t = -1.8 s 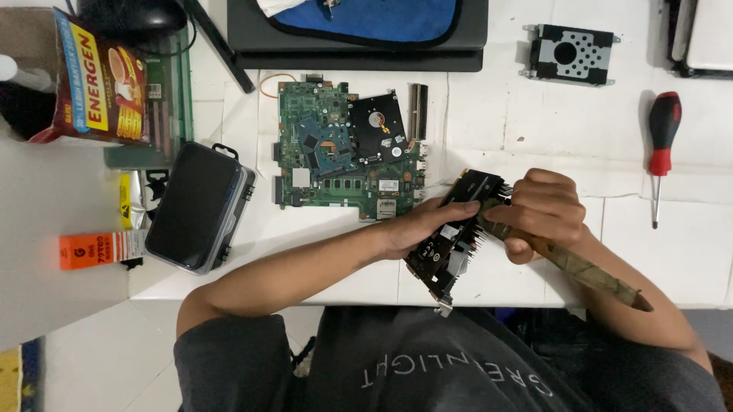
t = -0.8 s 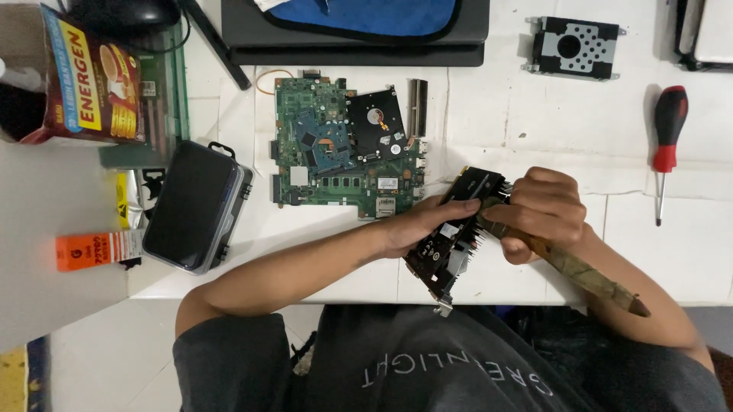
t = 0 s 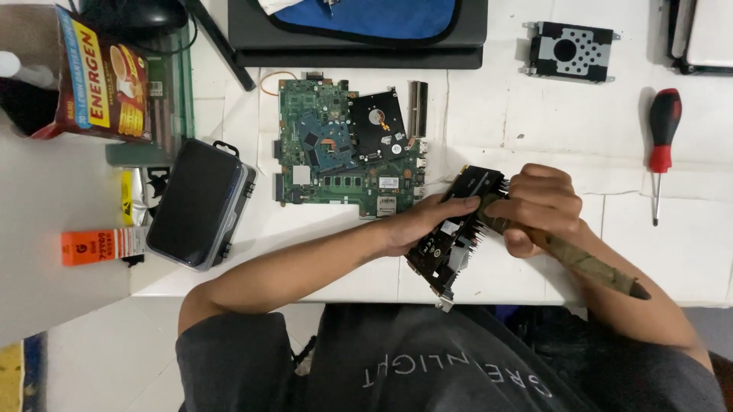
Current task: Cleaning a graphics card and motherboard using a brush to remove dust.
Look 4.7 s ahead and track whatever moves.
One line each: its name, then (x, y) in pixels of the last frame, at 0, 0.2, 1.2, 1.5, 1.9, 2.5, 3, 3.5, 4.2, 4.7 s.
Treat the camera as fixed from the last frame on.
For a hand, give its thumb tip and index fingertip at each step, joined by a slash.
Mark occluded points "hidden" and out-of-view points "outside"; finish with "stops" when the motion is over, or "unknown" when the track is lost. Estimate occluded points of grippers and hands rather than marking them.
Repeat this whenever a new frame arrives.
brush with tape-wrapped handle: (564, 252) (573, 242) (567, 241) (569, 238) (568, 237) (566, 243) (561, 245) (557, 248) (552, 250) (550, 250)
right hand: (509, 229)/(492, 215) (515, 222)/(497, 209) (505, 208)/(488, 202) (511, 204)/(494, 202) (511, 206)/(495, 203) (511, 212)/(496, 206) (508, 215)/(494, 207) (506, 219)/(494, 209) (501, 219)/(493, 208) (499, 221)/(492, 209)

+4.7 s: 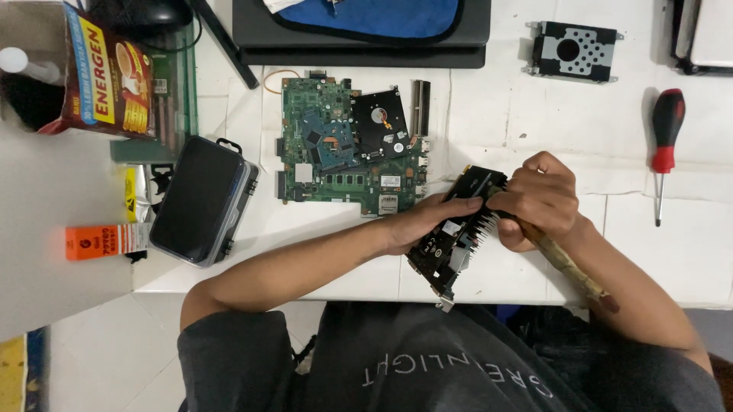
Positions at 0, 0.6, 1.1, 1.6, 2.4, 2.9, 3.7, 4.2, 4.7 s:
brush with tape-wrapped handle: (551, 250) (549, 249) (544, 250) (543, 252) (540, 255) (543, 251) (542, 254) (539, 257) (537, 258)

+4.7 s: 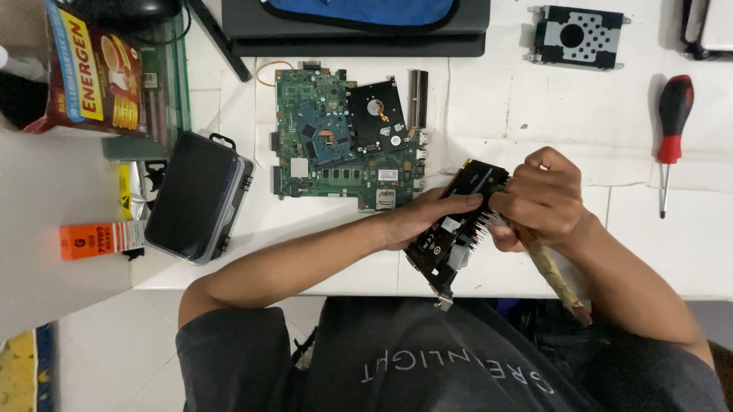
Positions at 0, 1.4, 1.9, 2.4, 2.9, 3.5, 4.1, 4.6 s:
brush with tape-wrapped handle: (538, 254) (531, 256) (529, 256) (527, 257) (526, 257) (526, 256) (552, 245) (557, 245)

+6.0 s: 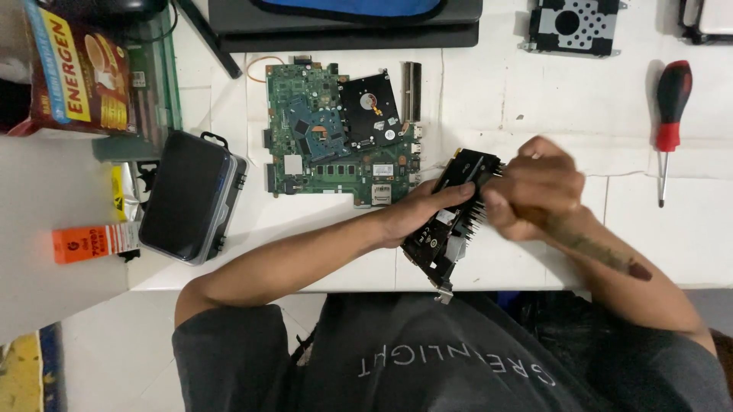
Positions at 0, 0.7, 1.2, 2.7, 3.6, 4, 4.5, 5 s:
black graphics card with heatsink: (451, 220) (452, 219) (451, 222) (446, 217) (455, 205) (454, 204) (455, 209) (452, 204)
brush with tape-wrapped handle: (564, 231) (555, 239) (566, 238) (565, 248) (548, 167) (556, 175) (550, 207) (551, 188)
left hand: (474, 190)/(479, 195) (464, 178)/(475, 177) (471, 185)/(485, 182) (449, 184)/(481, 187) (460, 181)/(481, 200) (454, 212)/(492, 201) (453, 221)/(478, 199) (452, 213)/(493, 178)
right hand: (493, 193)/(494, 200) (487, 199)/(495, 209) (491, 207)/(500, 216) (493, 204)/(493, 203) (471, 176)/(477, 184) (479, 169)/(474, 166) (470, 215)/(461, 209) (476, 176)/(477, 179)

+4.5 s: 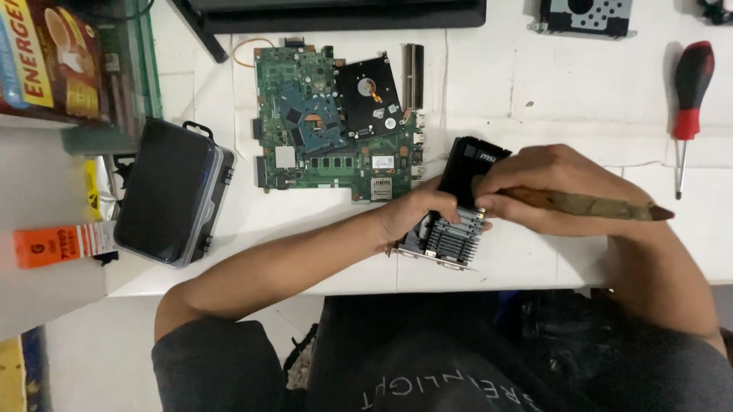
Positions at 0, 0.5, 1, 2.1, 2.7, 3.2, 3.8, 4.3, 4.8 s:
brush with tape-wrapped handle: (570, 203) (570, 181) (564, 204) (563, 206) (571, 203) (552, 223) (559, 214) (571, 187) (561, 215)
left hand: (459, 219)/(484, 195) (458, 211)/(500, 172) (456, 216)/(466, 212) (459, 214)/(471, 203) (477, 232)/(498, 208) (463, 217)/(478, 200) (460, 218)/(481, 196) (473, 209)/(494, 200) (463, 217)/(477, 204)
right hand: (481, 212)/(470, 205) (487, 169)/(486, 172) (481, 184)/(482, 191) (490, 182)/(504, 201) (498, 173)/(492, 187) (479, 196)/(475, 208) (487, 188)/(472, 195) (500, 159)/(482, 172) (488, 186)/(469, 199)

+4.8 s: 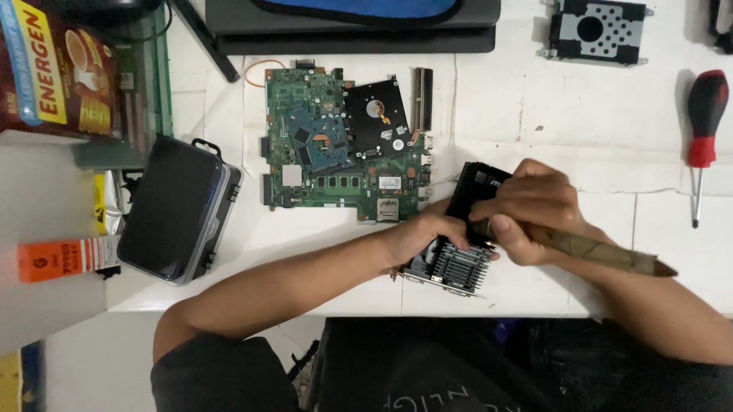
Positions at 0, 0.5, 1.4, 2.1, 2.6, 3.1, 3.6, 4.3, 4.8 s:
brush with tape-wrapped handle: (572, 245) (582, 211) (566, 249) (570, 244) (579, 228) (560, 259) (574, 238) (563, 256) (579, 237)
left hand: (470, 242)/(484, 229) (478, 231)/(506, 213) (479, 247)/(489, 228) (463, 240)/(481, 219) (470, 239)/(510, 202) (468, 241)/(477, 220) (469, 226)/(497, 223) (478, 248)/(498, 227) (468, 241)/(491, 211)
right hand: (496, 212)/(476, 224) (510, 173)/(490, 187) (491, 220)/(470, 227) (494, 218)/(475, 224) (508, 186)/(491, 189) (487, 227)/(472, 219) (496, 209)/(487, 212) (488, 228)/(473, 228) (504, 201)/(488, 195)

